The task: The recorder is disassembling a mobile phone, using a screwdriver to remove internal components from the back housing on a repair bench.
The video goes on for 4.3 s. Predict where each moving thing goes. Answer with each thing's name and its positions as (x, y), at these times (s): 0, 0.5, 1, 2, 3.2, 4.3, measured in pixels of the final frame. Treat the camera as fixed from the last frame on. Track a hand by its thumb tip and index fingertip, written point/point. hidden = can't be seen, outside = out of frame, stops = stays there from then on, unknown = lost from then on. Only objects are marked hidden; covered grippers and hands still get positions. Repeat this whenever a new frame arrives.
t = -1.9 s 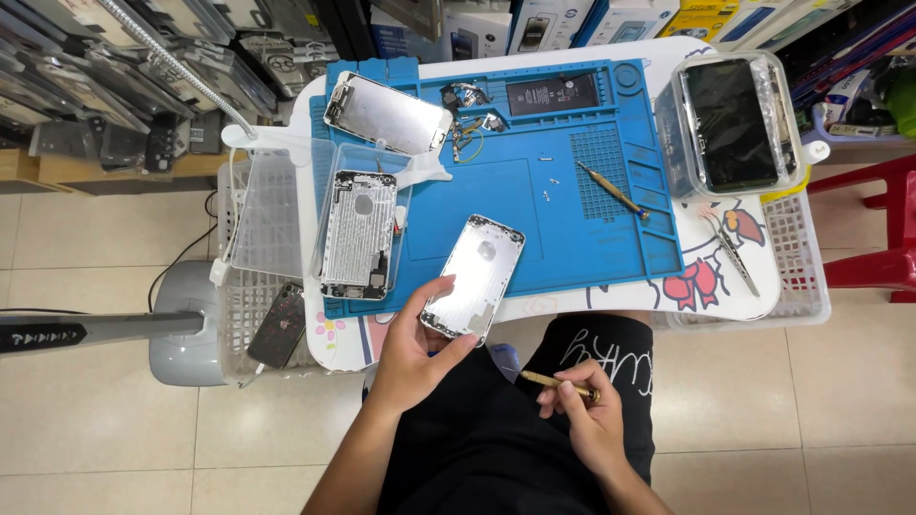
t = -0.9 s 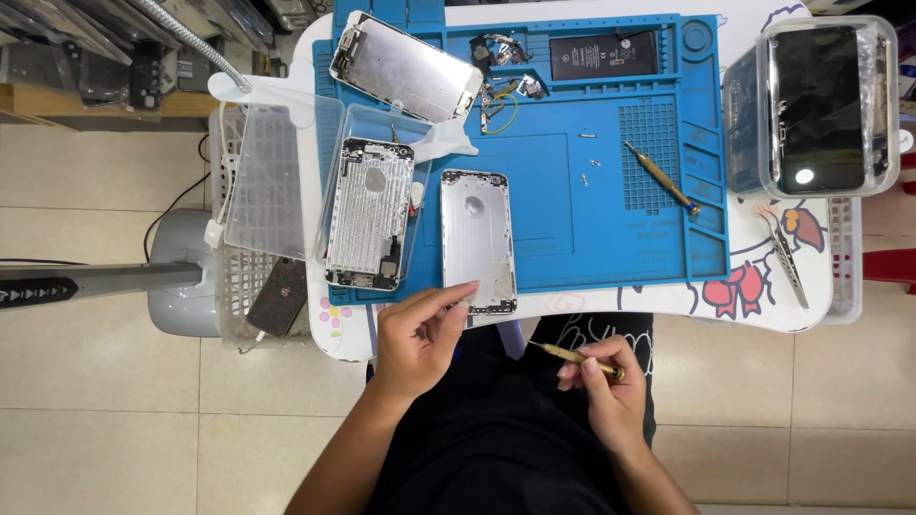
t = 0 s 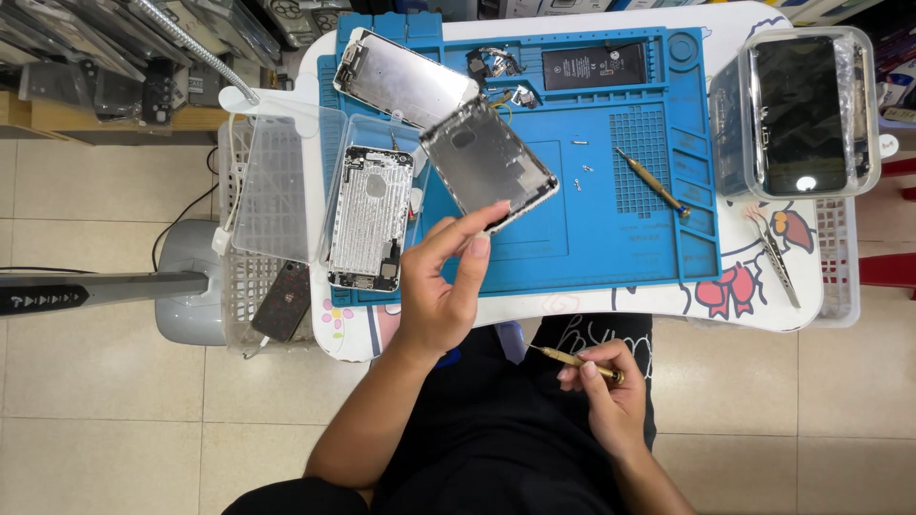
plain silver phone back housing: (488, 162) (446, 107) (433, 114) (432, 123) stops
ribbed phone back housing with components: (371, 217) (371, 217) (371, 217) (379, 210) (541, 272) (544, 245)
gold precision screwdriver: (580, 362) (578, 363) (576, 364) (645, 368) (710, 350) (608, 174)
left hand: (484, 238)/(499, 205) (493, 179)/(478, 133) (487, 209)/(457, 155) (415, 273)/(323, 195) (508, 326)/(463, 221) (515, 309)/(519, 235)
right hand: (586, 363)/(581, 359) (584, 363)/(581, 360) (584, 364)/(580, 359) (656, 368)/(651, 361) (712, 353)/(715, 343) (590, 179)/(590, 163)

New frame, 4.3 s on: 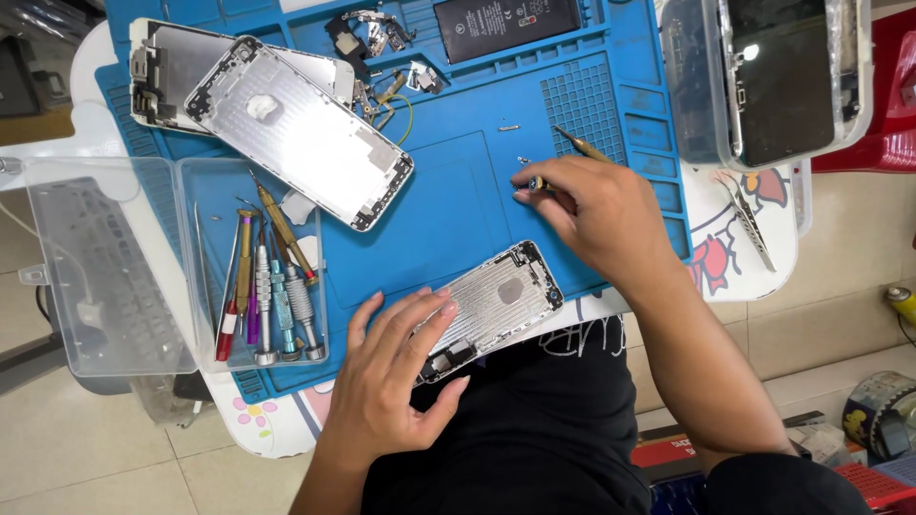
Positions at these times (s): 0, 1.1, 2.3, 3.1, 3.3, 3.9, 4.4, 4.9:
gold precision screwdriver: (544, 187) (569, 204) (558, 207) (545, 444) (570, 459) (583, 433) (575, 421) (571, 420)
left hand: (461, 380)/(446, 303) (459, 368)/(440, 301) (457, 372)/(436, 306) (524, 514)/(511, 502) (521, 510)/(505, 496) (540, 483)/(537, 468) (546, 502)/(545, 486) (542, 480)/(532, 460)
right hand: (522, 196)/(519, 175) (537, 213)/(541, 193) (541, 216)/(550, 207) (518, 483)/(515, 481) (532, 491)/(519, 475) (557, 455)/(549, 457) (549, 457)/(545, 454) (547, 440)/(539, 443)

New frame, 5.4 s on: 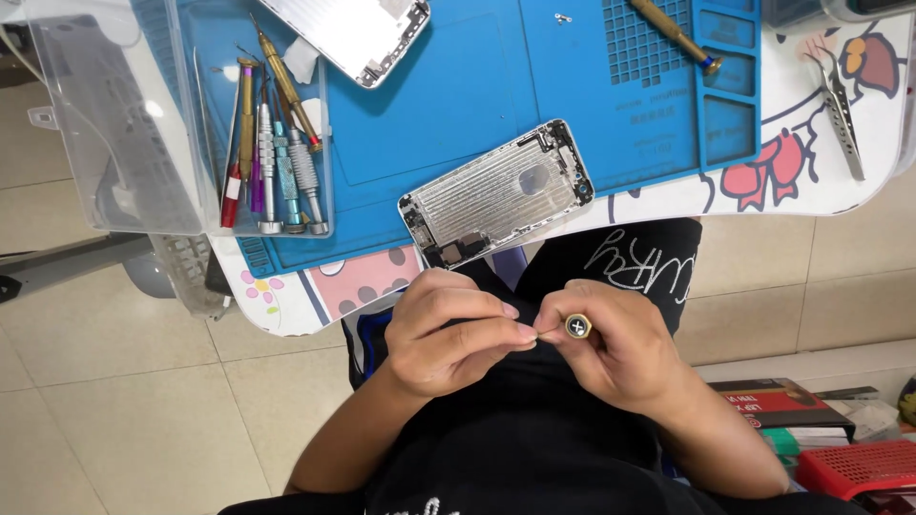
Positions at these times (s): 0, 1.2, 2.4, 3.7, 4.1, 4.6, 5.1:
ribbed phone back housing with components: (495, 196) (501, 211) (503, 212) (517, 211) (513, 212) stops
gold precision screwdriver: (580, 329) (533, 170) (525, 178) (575, 156) (568, 157) (531, 165) (520, 171)
left hand: (538, 340)/(524, 323) (494, 203)/(482, 152) (497, 182)/(493, 162) (497, 174)/(495, 166) (495, 175)/(494, 165) stops
right hand: (541, 323)/(549, 313) (533, 176)/(531, 160) (529, 177)/(522, 163) (547, 151)/(556, 153) (536, 158)/(546, 152) (521, 168)/(514, 142) (518, 170)/(513, 146)

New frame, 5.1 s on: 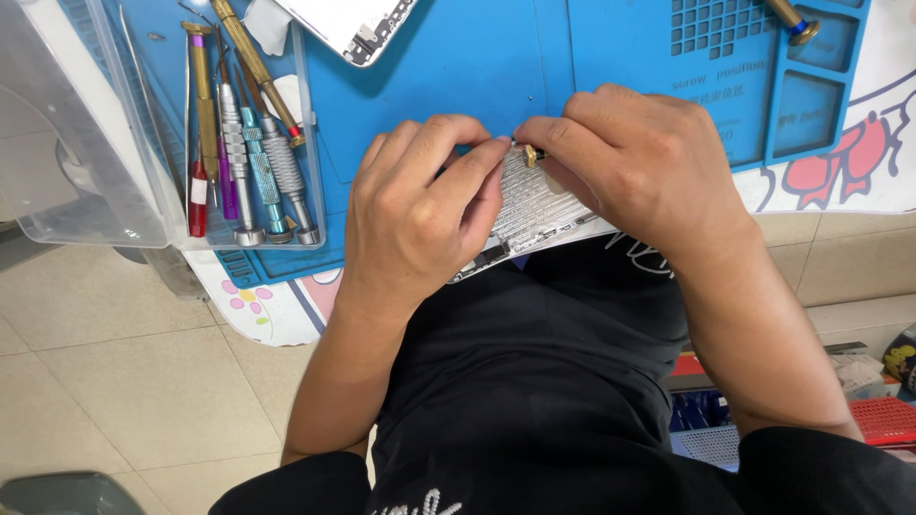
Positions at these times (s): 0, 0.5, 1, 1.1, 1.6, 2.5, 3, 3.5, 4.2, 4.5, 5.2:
gold precision screwdriver: (537, 156) (534, 159) (536, 156) (535, 156) (537, 157) (800, 141) (645, 122) (692, 215) (636, 237) stops
left hand: (497, 162)/(501, 143) (502, 158)/(501, 143) (501, 158)/(501, 140) (500, 158)/(500, 140) (498, 157)/(498, 138) (487, 238)/(492, 218) (485, 244)/(498, 231) (519, 264)/(499, 240) (521, 268)/(509, 255) (522, 270)/(507, 258) (513, 262)/(496, 261)
right hand: (533, 154)/(529, 126) (530, 153)/(531, 129) (530, 152)/(529, 127) (530, 154)/(529, 129) (535, 155)/(528, 129) (796, 152)/(749, 99) (666, 125)/(638, 102) (755, 238)/(692, 200) (681, 260)/(633, 219) (677, 256)/(629, 219) (686, 255)/(635, 215)

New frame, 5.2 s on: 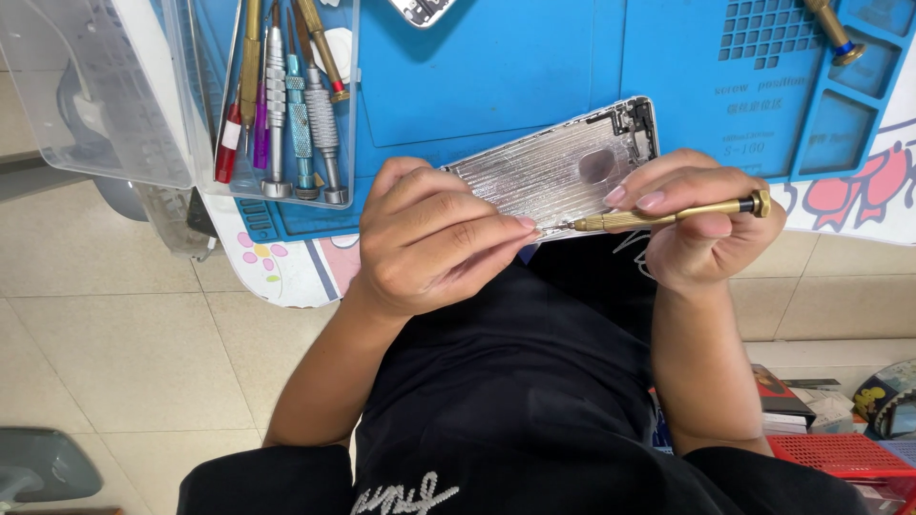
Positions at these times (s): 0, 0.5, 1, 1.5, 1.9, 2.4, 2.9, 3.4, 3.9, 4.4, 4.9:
ribbed phone back housing with components: (547, 172) (549, 170) (550, 169) (549, 169) (549, 168) (552, 174) (570, 163) (569, 165) (569, 166) (572, 166) (570, 174)
gold precision screwdriver: (661, 216) (660, 214) (659, 212) (656, 211) (658, 209) (691, 195) (632, 212) (620, 207) (618, 205) (609, 204) (602, 203)
left hand: (536, 234)/(522, 228) (536, 231)/(527, 222) (537, 229)/(531, 219) (538, 229)/(531, 219) (542, 233)/(531, 213) (535, 221)/(527, 194) (541, 139)/(537, 110) (545, 128)/(543, 116) stops
right hand: (712, 238)/(659, 201) (708, 238)/(652, 199) (704, 232)/(649, 198) (702, 229)/(645, 195) (707, 225)/(649, 191) (688, 199)/(700, 173) (622, 188)/(647, 194) (607, 185)/(629, 194) (603, 185)/(626, 193) (595, 186)/(617, 197) (584, 191)/(612, 198)

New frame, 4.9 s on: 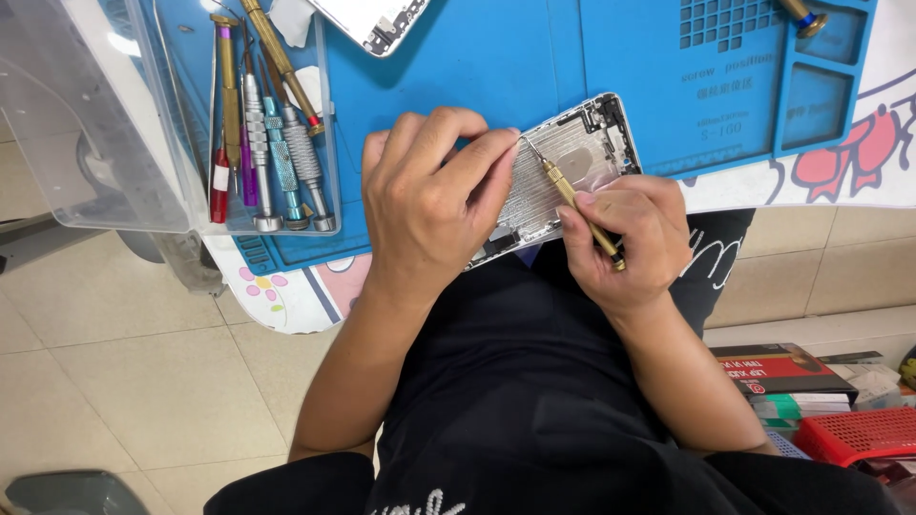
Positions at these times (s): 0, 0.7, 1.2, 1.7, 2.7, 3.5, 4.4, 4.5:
gold precision screwdriver: (577, 207) (564, 209) (564, 209) (563, 204) (566, 202) (576, 201) (851, 68) outside
left hand: (513, 147)/(509, 134) (515, 147)/(510, 137) (514, 146)/(508, 139) (515, 144)/(509, 138) (513, 144)/(509, 134) (514, 143)/(511, 137) (481, 206)/(476, 165) (481, 205)/(476, 164)
right hand: (559, 196)/(586, 202) (552, 202)/(576, 201) (540, 197)/(570, 194) (545, 190)/(570, 194) (549, 187)/(573, 193) (555, 192)/(581, 185) (811, 70)/(761, 98) (746, 4)/(716, 25)

